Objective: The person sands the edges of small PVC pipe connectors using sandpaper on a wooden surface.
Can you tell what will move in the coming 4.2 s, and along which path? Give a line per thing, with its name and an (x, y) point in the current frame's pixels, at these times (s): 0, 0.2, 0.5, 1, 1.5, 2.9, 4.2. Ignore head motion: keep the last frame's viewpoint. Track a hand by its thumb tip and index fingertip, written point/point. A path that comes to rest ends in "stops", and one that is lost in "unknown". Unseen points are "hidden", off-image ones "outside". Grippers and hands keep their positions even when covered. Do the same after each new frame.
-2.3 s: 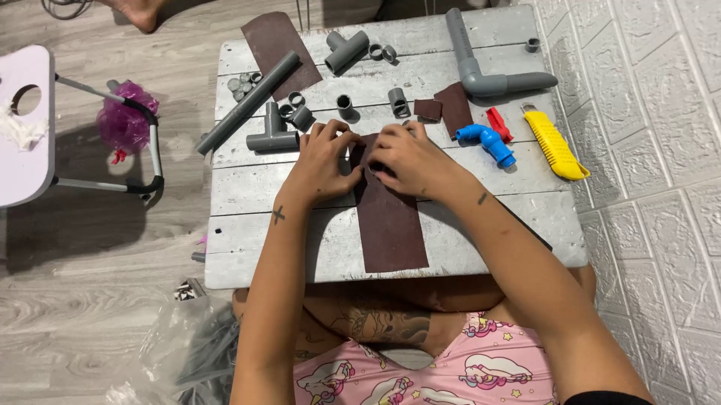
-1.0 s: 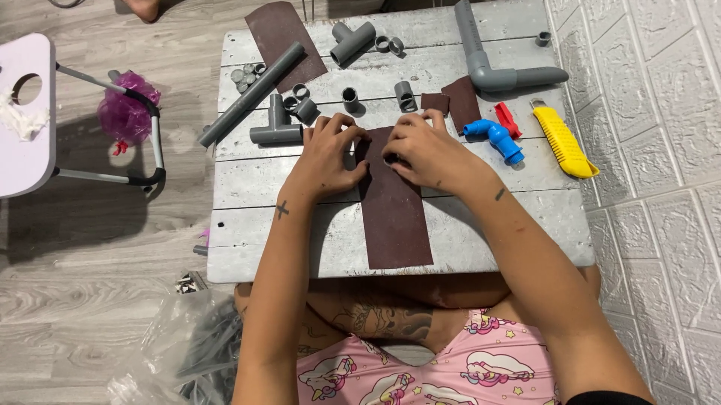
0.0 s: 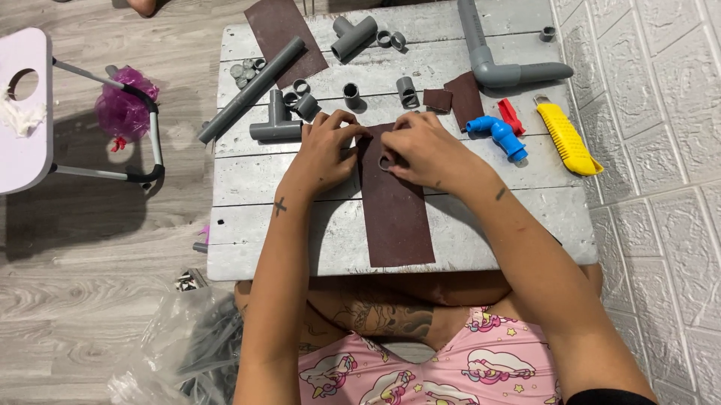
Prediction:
small gray PVC ring: (386, 162) (376, 171) (383, 169) (388, 146) (387, 154) (388, 152) (380, 133)
left hand: (355, 154)/(367, 134) (357, 155)/(366, 134) (358, 154)/(365, 134) (357, 155)/(366, 134) (357, 154)/(366, 135) (360, 155)/(367, 133) (371, 131)/(373, 129)
right hand: (395, 171)/(394, 160) (384, 180)/(389, 169) (390, 177)/(397, 166) (400, 162)/(396, 149) (392, 167)/(390, 156) (392, 160)/(383, 160) (389, 131)/(387, 119)

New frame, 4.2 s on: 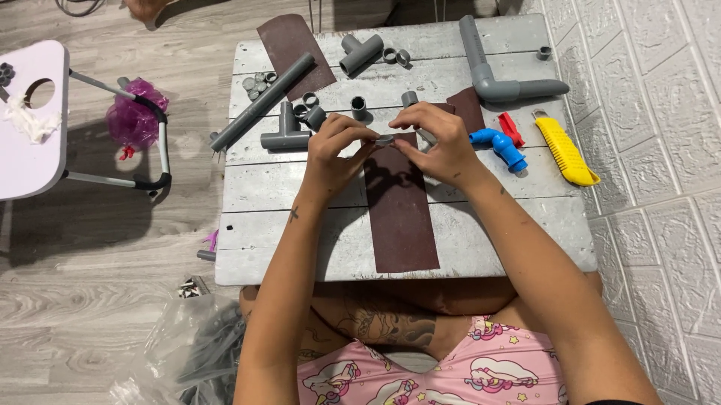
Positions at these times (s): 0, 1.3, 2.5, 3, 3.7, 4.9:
long brown sandpaper strip: (400, 205) (400, 205) (375, 199) stops
small gray PVC ring: (384, 139) (384, 138) (399, 154) (401, 155) (397, 157) (396, 136)
left hand: (376, 137)/(378, 135) (374, 142)/(378, 130) (359, 160)/(370, 137) (369, 164)/(378, 138) (386, 179)/(389, 134) (386, 180)/(389, 136)
right hand: (393, 137)/(392, 126) (394, 137)/(394, 136) (407, 155)/(408, 156) (403, 165)/(403, 152) (405, 167)/(399, 159) (399, 149)/(397, 150)

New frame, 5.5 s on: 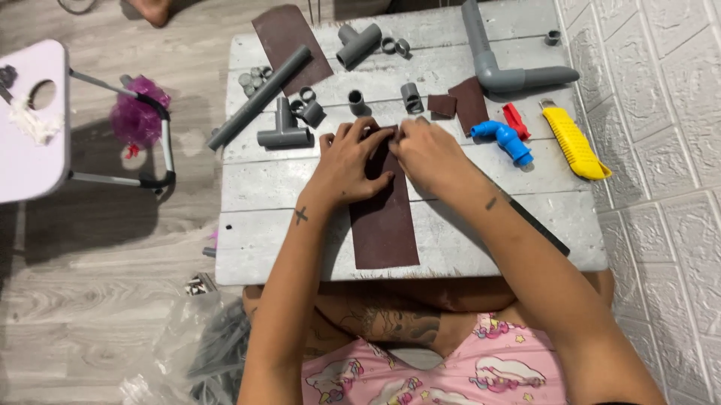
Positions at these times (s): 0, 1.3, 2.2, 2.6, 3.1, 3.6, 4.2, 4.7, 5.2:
small gray PVC ring: (397, 134) (399, 139) (401, 172) (402, 171) (401, 165) (394, 158) (389, 160) (401, 152) (394, 164)
left hand: (387, 178)/(390, 130) (391, 181)/(394, 134) (388, 183)/(393, 132) (390, 182)/(393, 132) (390, 182)/(393, 133) (390, 182)/(393, 122) (390, 181)/(394, 123) (389, 181)/(394, 121) (389, 182)/(390, 114)
right hand: (399, 153)/(404, 155) (401, 155)/(405, 159) (409, 178)/(397, 173) (411, 178)/(400, 172) (410, 172)/(404, 165) (402, 165)/(397, 153) (396, 168)/(391, 157) (406, 163)/(405, 151) (400, 172)/(395, 161)

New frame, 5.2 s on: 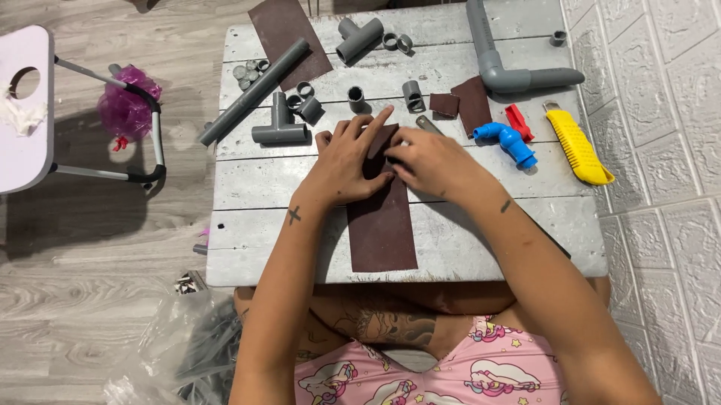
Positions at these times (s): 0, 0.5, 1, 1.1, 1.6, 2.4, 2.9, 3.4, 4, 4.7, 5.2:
small gray PVC ring: (392, 160) (384, 157) (393, 136) (399, 148) (385, 159) (399, 143) (391, 164) (395, 138) (392, 144) (396, 142) (388, 143)
right hand: (398, 168)/(393, 157) (391, 165)/(390, 156) (397, 152)/(396, 141) (403, 159)/(400, 146) (393, 170)/(386, 156) (407, 154)/(398, 135) (398, 172)/(390, 160) (401, 152)/(396, 140) (401, 156)/(394, 144) (401, 152)/(397, 140) (391, 154)/(393, 143)

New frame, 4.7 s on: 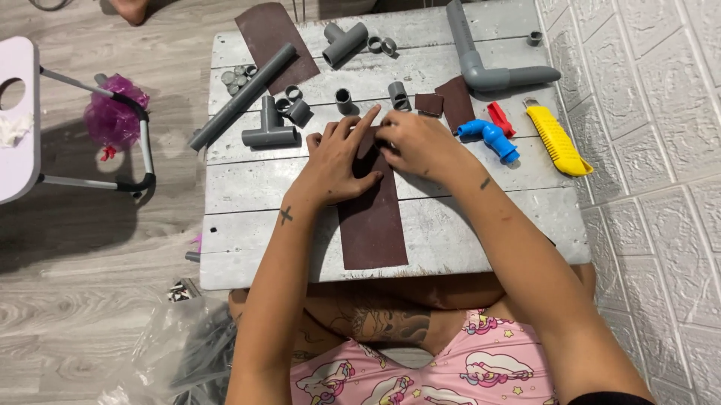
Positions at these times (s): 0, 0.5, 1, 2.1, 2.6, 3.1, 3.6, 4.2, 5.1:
long brown sandpaper strip: (371, 201) (368, 202) (373, 198) (384, 194) stops
left hand: (377, 179)/(375, 105) (376, 179)/(376, 107) (369, 178)/(366, 125) (375, 170)/(372, 115) (376, 170)/(374, 109) stops

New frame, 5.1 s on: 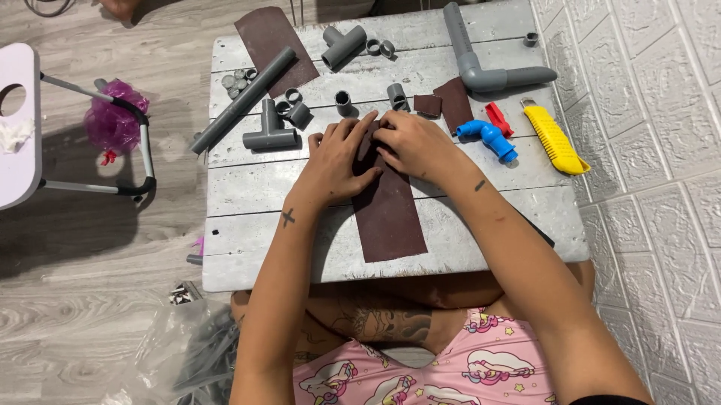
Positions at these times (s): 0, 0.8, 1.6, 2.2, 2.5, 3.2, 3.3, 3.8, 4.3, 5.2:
long brown sandpaper strip: (384, 197) (388, 186) (397, 268) (397, 268) (397, 268) (397, 268) (397, 268) (378, 205) stops
small gray PVC ring: (381, 145) (379, 145) (379, 145) hidden hidden (380, 147) (378, 148) (379, 155) (370, 162) (383, 153)
left hand: (378, 173)/(375, 111) (378, 179)/(378, 114) (255, 135)/(235, 104) (438, 205)/(447, 187) (400, 161)/(392, 125) (311, 136)/(313, 129) (335, 147)/(340, 136) (355, 161)/(352, 127) (356, 159)/(354, 128) (357, 148)/(355, 129)
right hand: (384, 151)/(384, 141) (238, 215)/(259, 212) (236, 121)/(248, 128) (262, 126)/(279, 114) (275, 124)/(297, 119) (386, 147)/(379, 137) (385, 155)/(378, 143) (382, 158)/(376, 151) (377, 163)/(370, 157) (385, 158)/(381, 146)

